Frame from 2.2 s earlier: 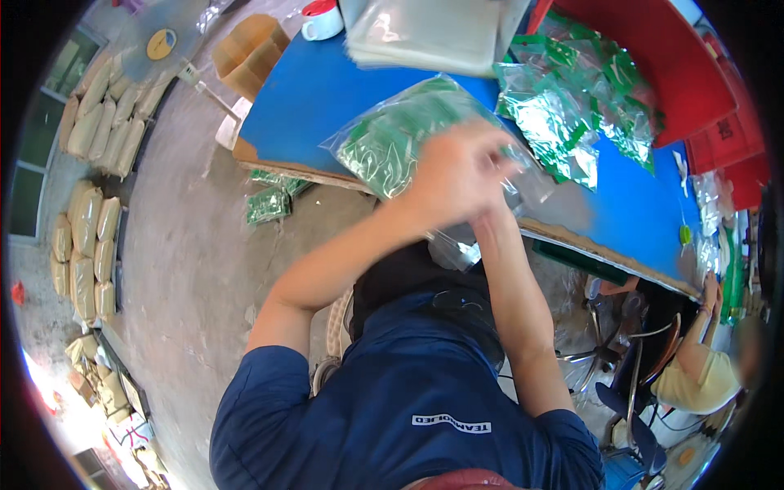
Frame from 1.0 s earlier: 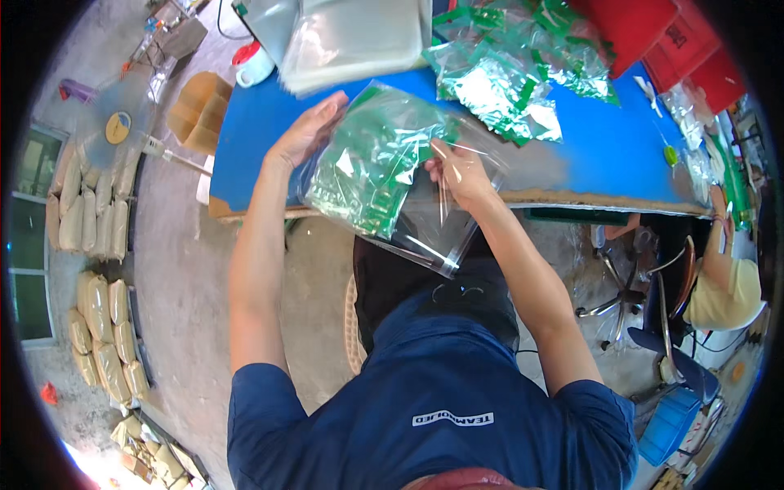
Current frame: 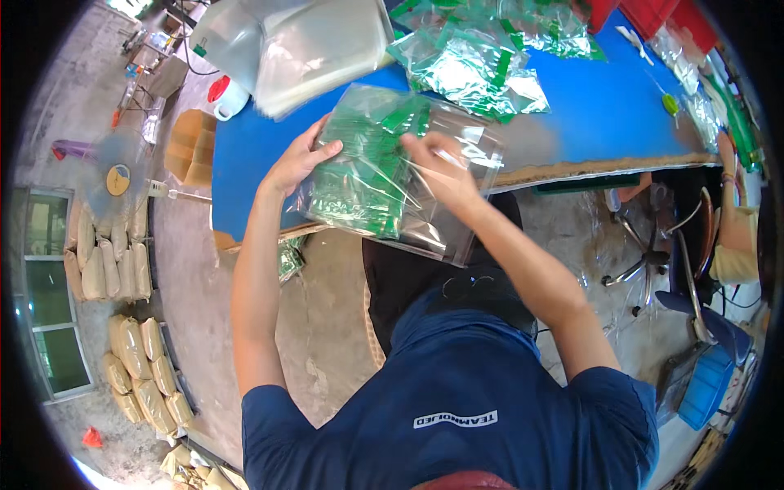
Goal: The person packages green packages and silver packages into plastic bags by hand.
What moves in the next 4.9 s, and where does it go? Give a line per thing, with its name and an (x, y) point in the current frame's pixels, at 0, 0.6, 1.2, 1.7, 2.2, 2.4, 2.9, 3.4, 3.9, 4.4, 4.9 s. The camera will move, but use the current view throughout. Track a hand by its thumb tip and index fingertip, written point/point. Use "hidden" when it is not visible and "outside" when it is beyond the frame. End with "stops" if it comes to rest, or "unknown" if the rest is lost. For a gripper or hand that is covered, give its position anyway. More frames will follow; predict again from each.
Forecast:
large clear plastic bag of green packets: (386, 169) (392, 161) (314, 170) (286, 176) stops
stack of green and silver packets: hidden hidden hidden (434, 135) (399, 201) (420, 193) (406, 198) (389, 196) (390, 194) (382, 208) (393, 201)
left hand: (348, 138)/(343, 108) (411, 179)/(402, 118) (304, 198)/(316, 143) (411, 237)/(419, 248) (407, 219)/(407, 209) (428, 214)/(429, 201) (411, 216)/(410, 201) (393, 218)/(392, 204) (394, 218)/(394, 205) (385, 232)/(382, 213) (397, 230)/(396, 211)
right hand: (399, 135)/(410, 151) (487, 111)/(482, 105) (471, 99)/(464, 60) (428, 200)/(428, 163) (476, 155)/(497, 118) (455, 195)/(451, 167) (428, 162)/(427, 151) (427, 202)/(421, 186) (422, 154)/(424, 133) (441, 181)/(422, 176) (425, 194)/(423, 176)

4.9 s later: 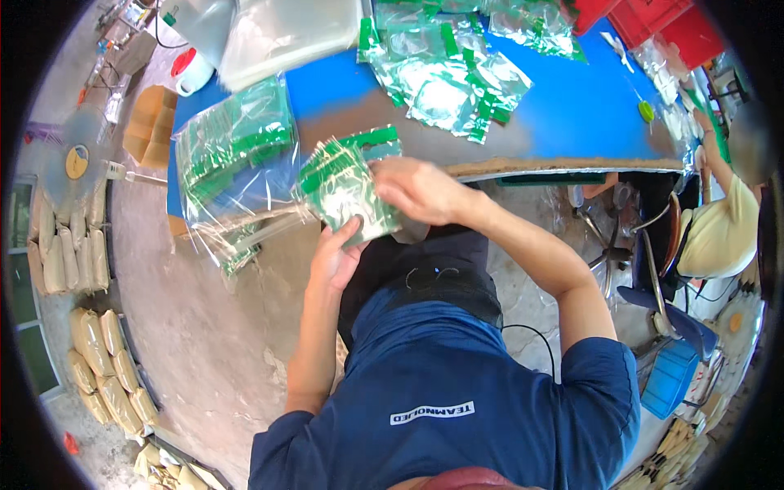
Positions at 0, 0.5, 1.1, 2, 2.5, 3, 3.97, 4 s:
stack of green and silver packets: (349, 190) (352, 189) (353, 192) (364, 198) (389, 186) (383, 204) (353, 196) (351, 195)
left hand: (352, 220)/(352, 200) (357, 218)/(356, 197) (354, 218)/(348, 196) (364, 227)/(364, 202) (395, 210)/(394, 191) (379, 235)/(384, 209) (359, 225)/(358, 208) (360, 224)/(358, 207)
right hand: (383, 182)/(381, 164) (379, 146)/(388, 153) (373, 145)/(384, 166) (459, 140)/(479, 117) (451, 158)/(442, 143) (489, 139)/(486, 121) (386, 133)/(381, 123) (388, 102)/(389, 91)

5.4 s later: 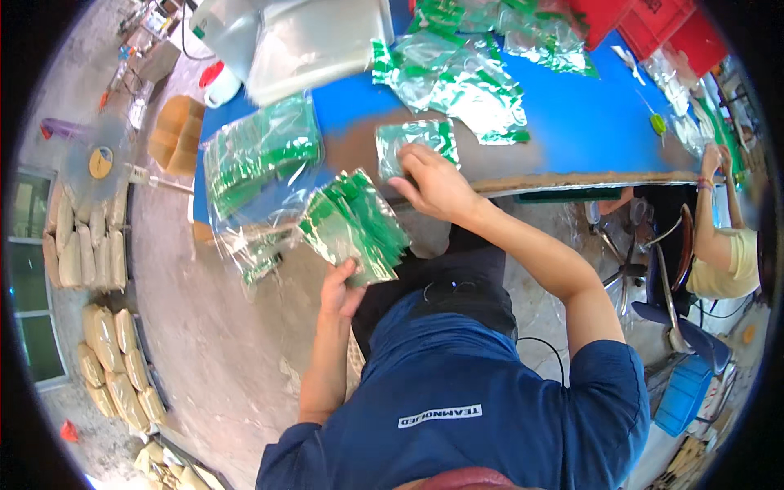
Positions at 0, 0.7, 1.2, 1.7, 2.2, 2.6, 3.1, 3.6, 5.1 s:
stack of green and silver packets: (355, 228) (353, 210) (348, 224) (374, 214) (379, 206) (388, 210) (387, 216) (375, 208) (374, 204)
left hand: (353, 258)/(352, 234) (359, 250)/(354, 224) (348, 269)/(347, 230) (371, 249)/(363, 217) (374, 243)/(371, 222) (384, 239)/(380, 217) (381, 238)/(380, 215) (358, 251)/(371, 228) (361, 246)/(370, 223)
right hand: (391, 180)/(402, 157) (384, 183)/(387, 169) (405, 63)/(402, 67) (416, 151)/(416, 131) (455, 117)/(472, 111) (479, 135)/(478, 126) (425, 198)/(406, 194) (472, 62)/(481, 63) (410, 74)/(420, 65)

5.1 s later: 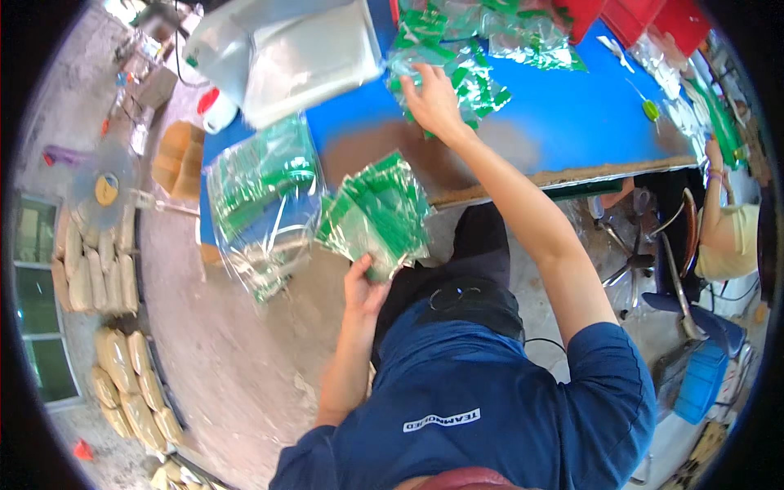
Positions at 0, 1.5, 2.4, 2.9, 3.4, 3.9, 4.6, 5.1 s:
stack of green and silver packets: (376, 217) (344, 231) (355, 141) (370, 151) (382, 145) (395, 151) (377, 217) (404, 236)
left hand: (365, 258)/(374, 235) (336, 272)/(343, 246) (376, 201)/(344, 155) (385, 197)/(338, 139) (397, 182)/(347, 123) (409, 192)/(377, 139) (385, 241)/(381, 190) (381, 239)/(355, 187)
right hand: (402, 88)/(411, 78) (376, 166)/(383, 153) (389, 185)/(409, 94) (393, 192)/(400, 135) (396, 188)/(400, 129) (408, 195)/(406, 131) (422, 195)/(375, 246) (417, 254)/(416, 184)

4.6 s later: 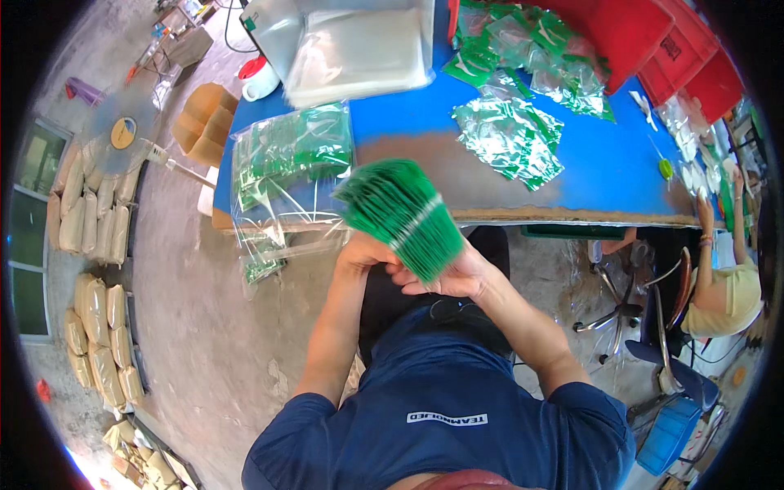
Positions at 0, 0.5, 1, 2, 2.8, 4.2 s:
large clear plastic bag of green packets: (292, 169) (292, 169) (297, 173) (348, 166) (359, 168) (387, 184)
stack of green and silver packets: (402, 217) (434, 238) (439, 154) (377, 139) (352, 147) (385, 142)
left hand: (406, 241)/(410, 191) (410, 238)/(390, 182) (285, 211)/(275, 192) (389, 167)/(386, 166) (294, 140)/(316, 132) (351, 196)/(336, 138)
right hand: (451, 205)/(394, 245) (438, 260)/(448, 193) (438, 182)/(474, 143) (369, 142)/(370, 136) (370, 136)/(394, 131) (392, 221)/(390, 211)

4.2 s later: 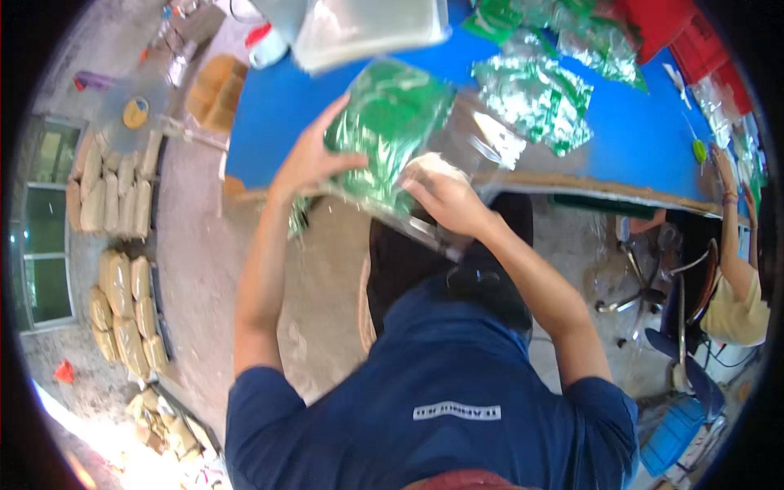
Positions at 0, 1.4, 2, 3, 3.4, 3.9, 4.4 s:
large clear plastic bag of green packets: (404, 145) (379, 136) (375, 139) (403, 133) (400, 135) (372, 65) (356, 65)
stack of green and silver packets: (402, 100) (406, 92) (404, 95) (438, 102) (442, 100) (442, 57) (429, 55)
left hand: (365, 156)/(349, 98) (357, 245)/(345, 243) (338, 255)/(329, 250) (326, 128)/(312, 112) (332, 216)/(340, 204) (229, 56)/(239, 54) (191, 67)/(205, 60)
right hand: (408, 183)/(406, 172) (356, 214)/(344, 199) (358, 251)/(359, 244) (561, 197)/(562, 185) (496, 189)/(485, 179) outside outside

